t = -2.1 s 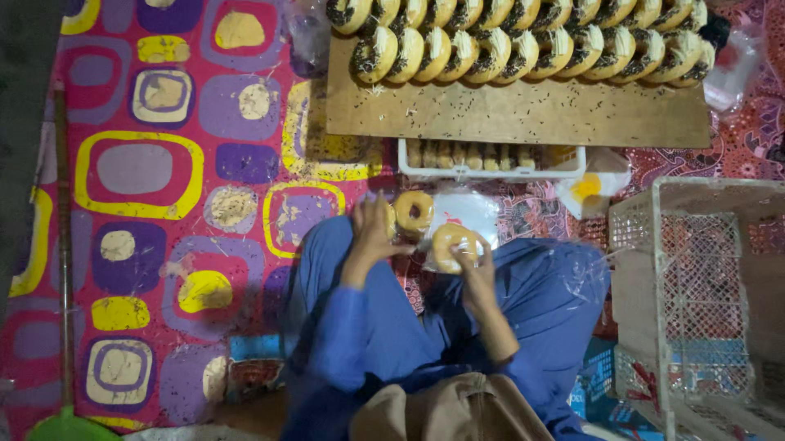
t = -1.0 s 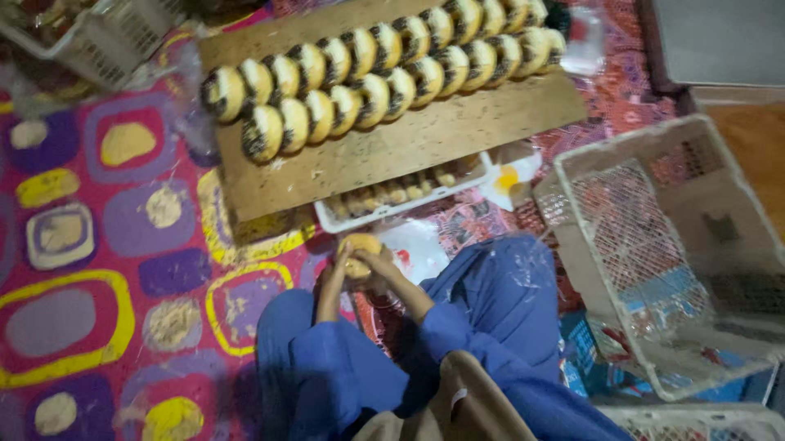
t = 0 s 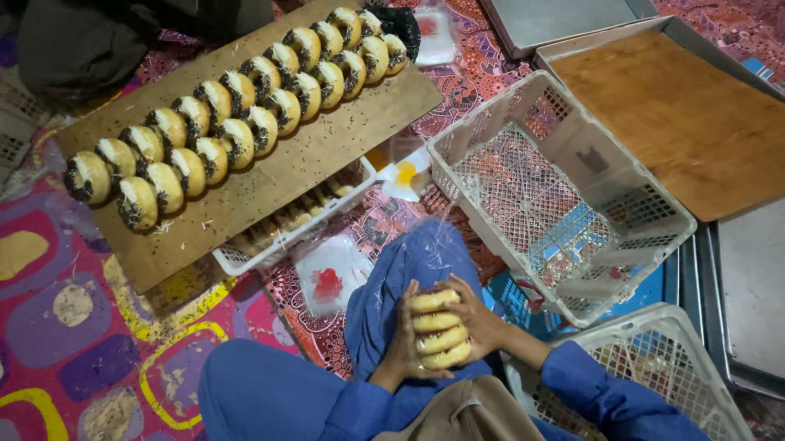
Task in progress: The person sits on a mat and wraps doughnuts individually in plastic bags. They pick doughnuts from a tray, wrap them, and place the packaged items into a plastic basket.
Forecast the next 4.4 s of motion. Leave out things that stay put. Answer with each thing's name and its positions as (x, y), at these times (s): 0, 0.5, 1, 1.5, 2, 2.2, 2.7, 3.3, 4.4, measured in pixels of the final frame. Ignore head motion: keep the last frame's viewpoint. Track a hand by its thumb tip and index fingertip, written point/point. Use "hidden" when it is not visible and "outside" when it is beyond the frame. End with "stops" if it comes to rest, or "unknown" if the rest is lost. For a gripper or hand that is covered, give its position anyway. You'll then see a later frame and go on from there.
stack of wrapped doughnuts: (439, 328) (508, 174) (472, 173) (471, 184) stops
chocolate and cheese doughnut: (137, 202) (137, 202) (137, 202) (137, 202) (137, 202) (137, 202) (137, 202) (137, 202) (254, 319)
clear plastic bag with red logo: hidden hidden hidden hidden (335, 275) (328, 278) (336, 276) (357, 252) (234, 320)
left hand: (450, 377)/(407, 286) (410, 259)/(386, 222) (245, 344)/(255, 331) (250, 355)/(261, 344) (322, 321)/(310, 309) (352, 306)/(327, 286) (351, 299)/(316, 288) (362, 289)/(344, 265) (208, 342)/(205, 310)
right hand: (450, 358)/(434, 304) (493, 201)/(515, 158) (469, 154)/(479, 140) (497, 158)/(483, 170) (402, 229)/(394, 216) (332, 274)/(328, 254) (329, 262)/(331, 255) (356, 269)/(348, 236) (278, 334)/(258, 275)

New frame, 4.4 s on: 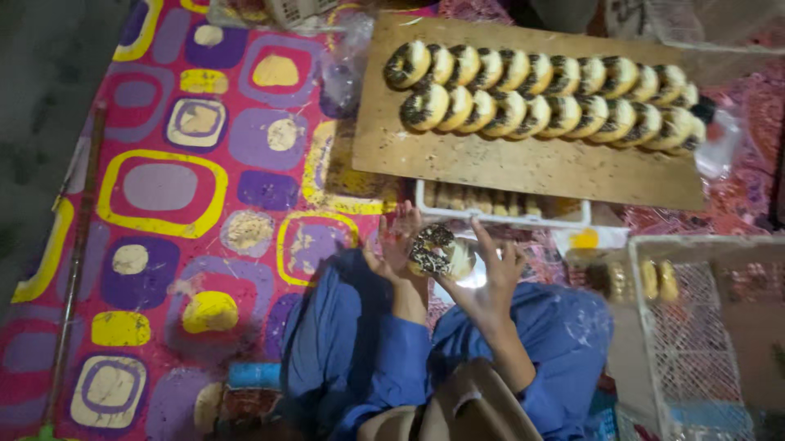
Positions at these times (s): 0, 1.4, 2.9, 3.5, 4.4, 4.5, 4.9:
chocolate and cheese doughnut: (439, 251) (458, 267) (468, 303) (375, 286) (412, 258) stops
clear plastic bag with red logo: (395, 235) (452, 264) (473, 318) (377, 286) (412, 258) stops
clear plastic bag with red logo: hidden hidden (492, 278) (492, 278) (470, 270) (476, 266) (456, 257)
left hand: (365, 236)/(383, 212) (442, 266)/(456, 248) (476, 349)/(477, 341) (362, 290)/(358, 298) (446, 264)/(435, 246) (468, 260)/(457, 250) (444, 263)/(436, 249)
right hand: (438, 276)/(475, 222) (483, 280)/(514, 236) (525, 309)/(520, 297) (411, 283)/(408, 288) (461, 264)/(461, 262) (472, 280)/(465, 275) (464, 287)/(469, 252)

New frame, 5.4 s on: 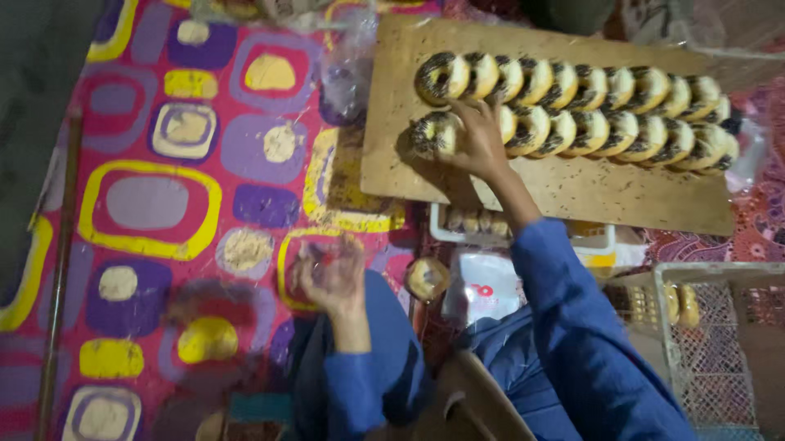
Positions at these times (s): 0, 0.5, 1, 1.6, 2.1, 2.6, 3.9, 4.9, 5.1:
chocolate and cheese doughnut: (437, 136) (455, 306) (464, 311) (576, 421) outside (464, 395) (422, 294) (426, 299) (427, 300)
chocolate and cheese doughnut: (497, 127) (497, 127) (497, 127) (497, 127) (497, 127) (497, 127) (497, 127) (497, 127) (467, 139)
clear plastic bag with red logo: (329, 263) (448, 317) (483, 347) outside outside outside (425, 296) stops
clear plastic bag with red logo: (483, 288) (483, 288) (483, 288) (483, 288) (483, 288) (483, 288) (475, 305) (476, 277) (349, 258)
left hand: (306, 262)/(328, 244) (398, 288)/(421, 250) (460, 315)/(451, 280) outside outside (448, 392)/(444, 379) (463, 300)/(448, 270) (458, 280)/(430, 244) (326, 241)/(345, 228)
right hand: (436, 163)/(448, 101) (444, 333)/(496, 275) (526, 351)/(557, 314) outside/(597, 435) outside (571, 332)/(567, 294) (476, 298)/(478, 293) (498, 275)/(508, 243) (454, 193)/(468, 149)

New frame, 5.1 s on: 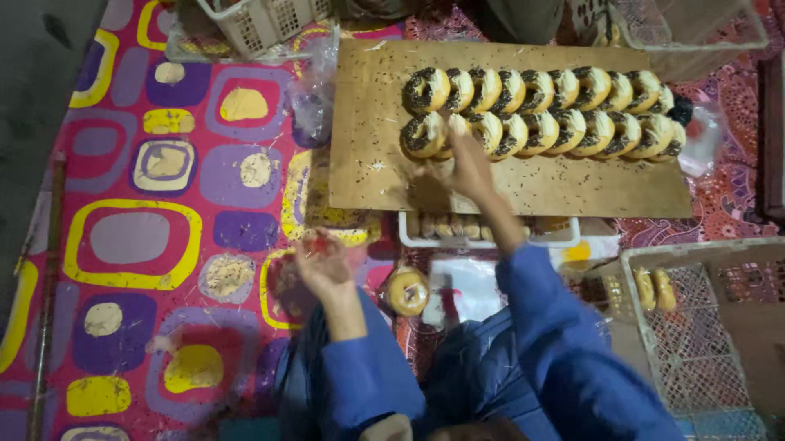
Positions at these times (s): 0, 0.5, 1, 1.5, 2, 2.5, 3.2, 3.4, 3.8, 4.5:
chocolate and cheese doughnut: (423, 135) (438, 268) (459, 307) (530, 416) (519, 382) (394, 319) (413, 290) (414, 298) stops
chocolate and cheese doughnut: (455, 132) (455, 132) (455, 132) (455, 132) (455, 132) (455, 132) (455, 132) (455, 132) (455, 132) (433, 290)
clear plastic bag with red logo: (324, 254) (356, 262) (467, 320) (550, 436) (538, 422) (399, 323) (413, 290) (414, 298) stops
clear plastic bag with red logo: hidden hidden hidden hidden (493, 327) (493, 327) (456, 289) (490, 305) (386, 265) (420, 294)
left hand: (304, 243)/(321, 229) (324, 261)/(347, 232) (432, 297)/(438, 255) (502, 339)/(508, 328) (514, 417)/(521, 411) (363, 322)/(360, 325) (403, 295)/(390, 279) (507, 317)/(508, 285) (361, 254)/(355, 244) (370, 279)/(384, 257)
right hand: (421, 187)/(430, 146) (436, 283)/(489, 224) (471, 338)/(530, 279) (554, 378)/(549, 328) (528, 368)/(537, 358) (415, 318)/(417, 309) (453, 291)/(456, 286) (494, 314)/(482, 296) (438, 256)/(434, 208) (436, 325)/(465, 270)

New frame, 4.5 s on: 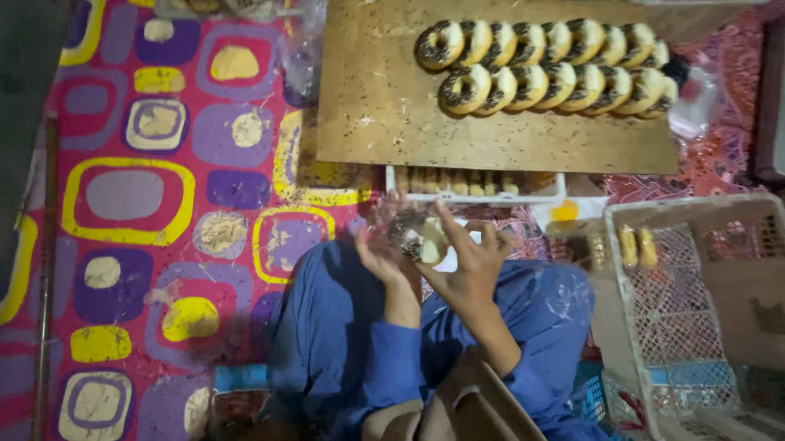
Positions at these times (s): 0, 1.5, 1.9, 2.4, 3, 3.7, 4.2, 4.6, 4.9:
chocolate and cheese doughnut: hidden hidden hidden hidden hidden (463, 257) (569, 336) (711, 240) (694, 231)
chocolate and cheese doughnut: hidden hidden hidden hidden hidden (463, 268) (559, 355) (726, 236) (711, 227)
chocolate and cheese doughnut: (403, 248) (403, 248) (403, 248) (403, 248) (403, 248) (467, 281) (565, 375) (753, 235) (731, 224)
chocolate and cheese doughnut: (418, 236) (506, 325) (402, 280) (338, 291) (365, 291) (465, 298) (557, 395) (769, 237) (744, 223)
clear plastic bag with red logo: (400, 230) (539, 423) (413, 312) (342, 298) (367, 290) hidden hidden hidden hidden
left hand: (358, 226)/(373, 204) (512, 371)/(520, 365) (382, 249)/(385, 250) (323, 304)/(322, 309) (349, 292)/(344, 297) (460, 305)/(443, 241) (571, 423)/(610, 360) (584, 253)/(575, 226) (551, 286)/(537, 240)
right hand: (417, 264)/(443, 206) (521, 343)/(529, 340) (452, 287)/(448, 252) (384, 305)/(395, 305) (379, 292)/(395, 276) (463, 312)/(492, 264) (549, 398)/(592, 343) (694, 256)/(750, 227) (697, 225)/(738, 205)

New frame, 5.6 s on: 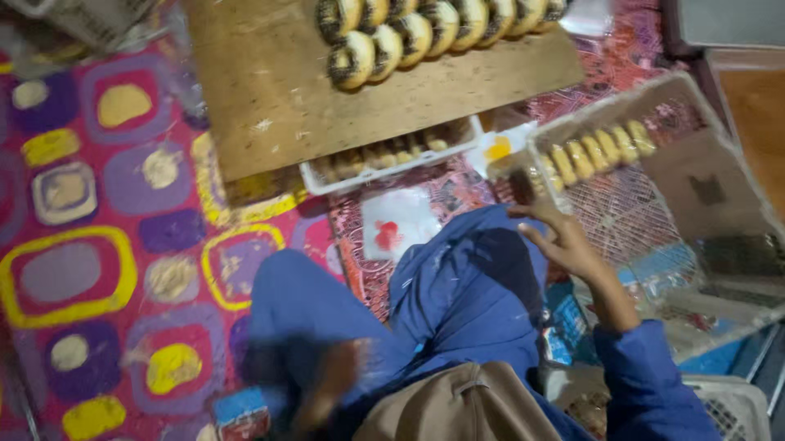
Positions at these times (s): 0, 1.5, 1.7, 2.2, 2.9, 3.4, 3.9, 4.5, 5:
chocolate and cheese doughnut: (351, 60) (351, 60) (351, 60) (351, 60) (332, 105) (365, 237) (384, 222) (330, 242) (392, 255)
clear plastic bag with red logo: (397, 227) (391, 221) (393, 232) (443, 221) (271, 220) (327, 236) (318, 233) (324, 239) (376, 251)
left hand: (416, 348)/(412, 350) (399, 232)/(404, 232) (382, 236)/(384, 238) (436, 260)/(419, 238) (236, 228)/(256, 208) (303, 235)/(312, 209) (295, 247)/(297, 219) (321, 244)/(319, 202) (370, 244)/(364, 214)
right hand: (521, 229)/(512, 211) (395, 259)/(385, 248) (408, 263)/(402, 256) (426, 231)/(425, 201) (346, 133)/(347, 71) (376, 260)/(393, 191) (392, 247)/(415, 183) (359, 256)/(373, 189) (406, 258)/(377, 214)

